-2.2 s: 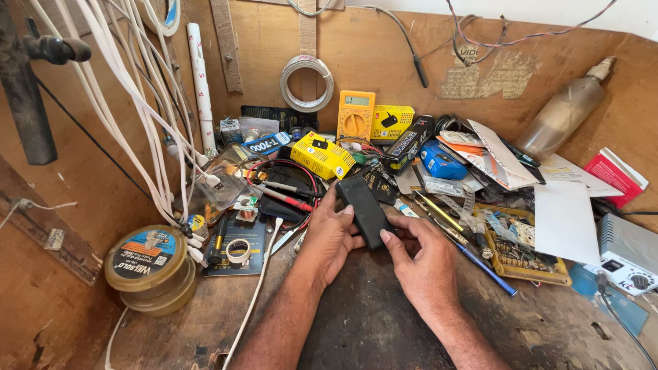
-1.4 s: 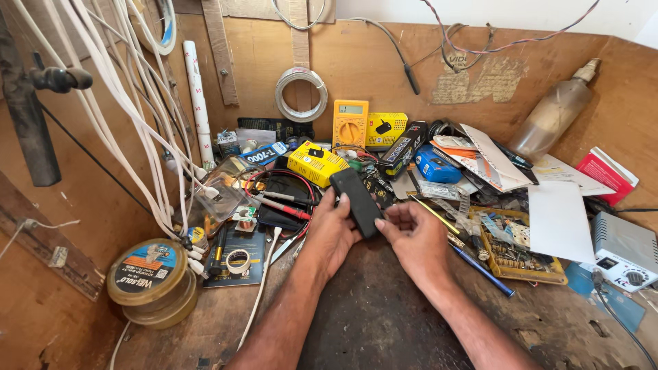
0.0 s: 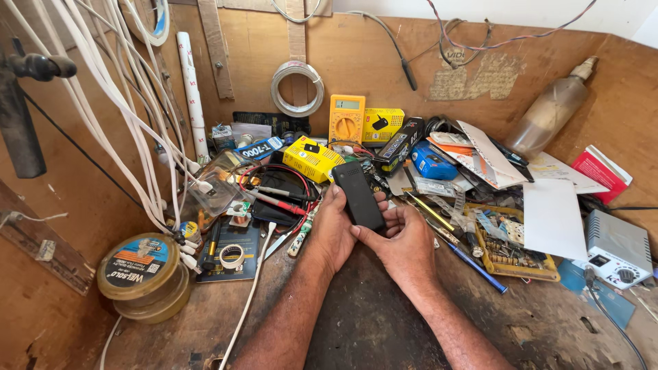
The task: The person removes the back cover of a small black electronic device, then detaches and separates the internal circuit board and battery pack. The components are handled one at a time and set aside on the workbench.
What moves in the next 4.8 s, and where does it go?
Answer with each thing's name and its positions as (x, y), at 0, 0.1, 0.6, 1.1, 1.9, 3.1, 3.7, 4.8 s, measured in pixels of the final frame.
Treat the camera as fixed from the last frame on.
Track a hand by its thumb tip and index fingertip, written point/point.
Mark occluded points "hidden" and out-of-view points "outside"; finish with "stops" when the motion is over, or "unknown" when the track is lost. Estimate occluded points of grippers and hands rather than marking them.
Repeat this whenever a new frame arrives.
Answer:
black phone back cover: (359, 195) (358, 195) (363, 197) (367, 194) (449, 183) stops
left hand: (332, 185)/(357, 179) (331, 185)/(356, 179) (337, 185)/(359, 178) (339, 188)/(358, 180) (342, 184)/(368, 181) (352, 185)/(366, 184) (361, 198)/(367, 182) (358, 196)/(353, 183)
right hand: (355, 229)/(385, 218) (356, 231)/(385, 218) (357, 233)/(383, 228) (388, 209)/(387, 217) (439, 212)/(464, 194) (412, 214)/(413, 209) (488, 198)/(488, 196) (404, 221)/(417, 224)

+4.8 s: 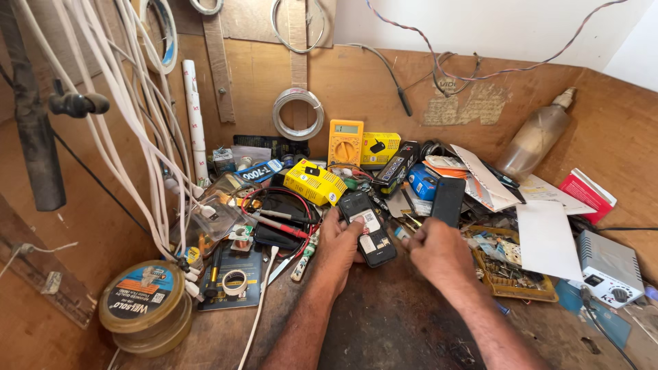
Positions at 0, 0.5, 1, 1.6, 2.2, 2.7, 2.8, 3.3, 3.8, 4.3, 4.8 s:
flat metal pry tool with blue label: (403, 235) (417, 210) (420, 214) (413, 225) (411, 225) (399, 220) (397, 219) (411, 227) (401, 232) (395, 229) (400, 225)
left hand: (360, 221)/(355, 209) (363, 229)/(348, 201) (367, 230)/(351, 201) (371, 229)/(353, 198) (372, 232)/(350, 193) (371, 231)/(354, 194) (371, 234)/(353, 196) (365, 230)/(341, 195) (359, 228)/(346, 202) (361, 227)/(351, 202) (367, 232)/(344, 193)
right hand: (405, 245)/(418, 248) (418, 215)/(418, 208) (409, 217)/(415, 211) (396, 221)/(400, 211) (390, 225)/(391, 213) (387, 226)/(388, 216) (387, 224)/(389, 215) (396, 228)/(398, 221) (389, 234)/(392, 224) (392, 239)/(390, 231) (390, 227)/(392, 215)

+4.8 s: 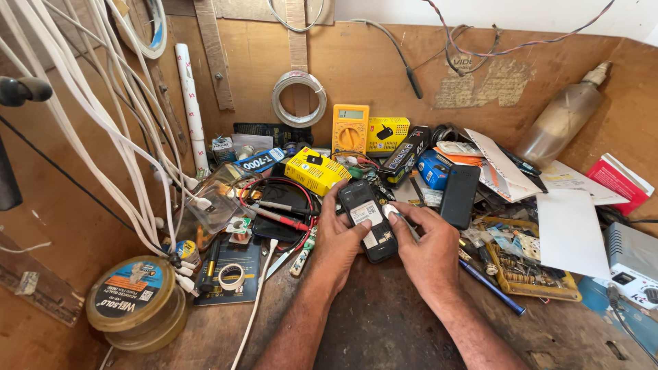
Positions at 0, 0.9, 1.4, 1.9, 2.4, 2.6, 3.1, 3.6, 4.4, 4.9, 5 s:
black mobile phone body: (367, 220) (370, 220) (377, 227) (378, 207) (371, 230) stops
flat metal pry tool with blue label: (399, 219) (392, 209) (423, 211) (425, 217) (404, 217) (401, 220) (394, 221) (389, 217) (379, 208) (366, 206) (377, 211)
left hand: (369, 222)/(345, 181) (370, 226)/(351, 186) (384, 234)/(391, 210) (359, 201)/(360, 198) (364, 215)/(356, 191) stops
right hand: (394, 218)/(395, 204) (390, 212)/(388, 207) (413, 206)/(416, 212) (406, 215)/(405, 219) (400, 214)/(399, 208) (396, 219)/(393, 206) (391, 221)/(390, 209) (389, 217)/(390, 207) (376, 206)/(377, 196) (370, 205)/(370, 198) (375, 205)/(376, 198)

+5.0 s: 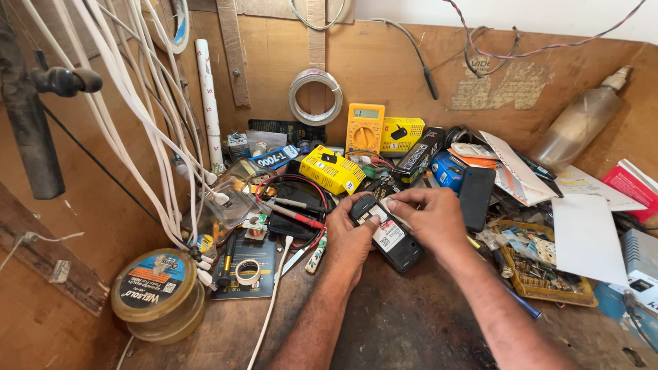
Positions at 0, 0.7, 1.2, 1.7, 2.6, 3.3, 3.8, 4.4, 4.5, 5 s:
black mobile phone body: (385, 232) (380, 226) (378, 225) (376, 223) (377, 212) (377, 212) (370, 208) (379, 199) stops
flat metal pry tool with blue label: (393, 211) (399, 215) (403, 215) (405, 207) (404, 201) (404, 203) (413, 207) (409, 209) stops
left hand: (378, 218)/(371, 194) (371, 213)/(362, 190) (369, 213)/(361, 191) (367, 213)/(355, 188) (369, 200)/(358, 179) (369, 201)/(357, 178) (364, 198)/(349, 179) (347, 193)/(323, 176) (357, 235)/(349, 223) (410, 290)/(410, 277)
right hand: (391, 204)/(392, 198) (399, 214)/(400, 205) (398, 215)/(397, 206) (405, 206)/(405, 197) (400, 203)/(400, 193) (397, 205)/(397, 195) (390, 205)/(406, 189) (379, 227)/(402, 194) (379, 229)/(401, 195) (375, 227)/(397, 192)

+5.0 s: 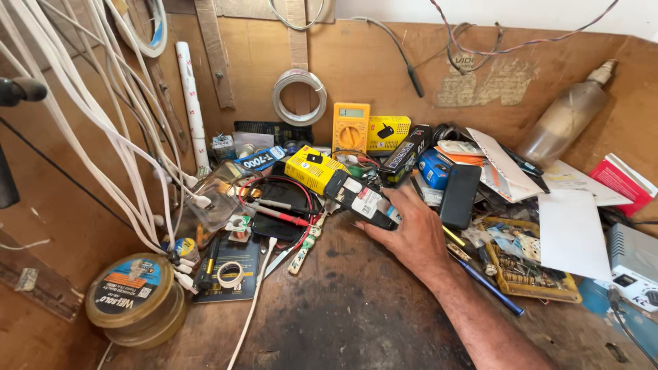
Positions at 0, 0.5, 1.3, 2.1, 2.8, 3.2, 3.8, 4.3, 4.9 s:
flat metal pry tool with blue label: (392, 212) (393, 213) (393, 213) (402, 195) (395, 196) (394, 201) (396, 198) (392, 203) (390, 203)
left hand: (393, 293)/(395, 280) (404, 313)/(407, 297) (374, 266)/(380, 251) (353, 198)/(348, 187) (354, 201)/(349, 186) (355, 202)/(349, 187) (365, 206)/(350, 183) (361, 206)/(345, 184) (361, 209)/(346, 187)
right hand: (361, 228)/(383, 192) (360, 230)/(383, 192) (362, 229)/(384, 192) (413, 185)/(401, 180) (391, 204)/(391, 187) (387, 205)/(384, 191) (395, 202)/(394, 190) (388, 207)/(388, 194) (388, 208)/(388, 195)

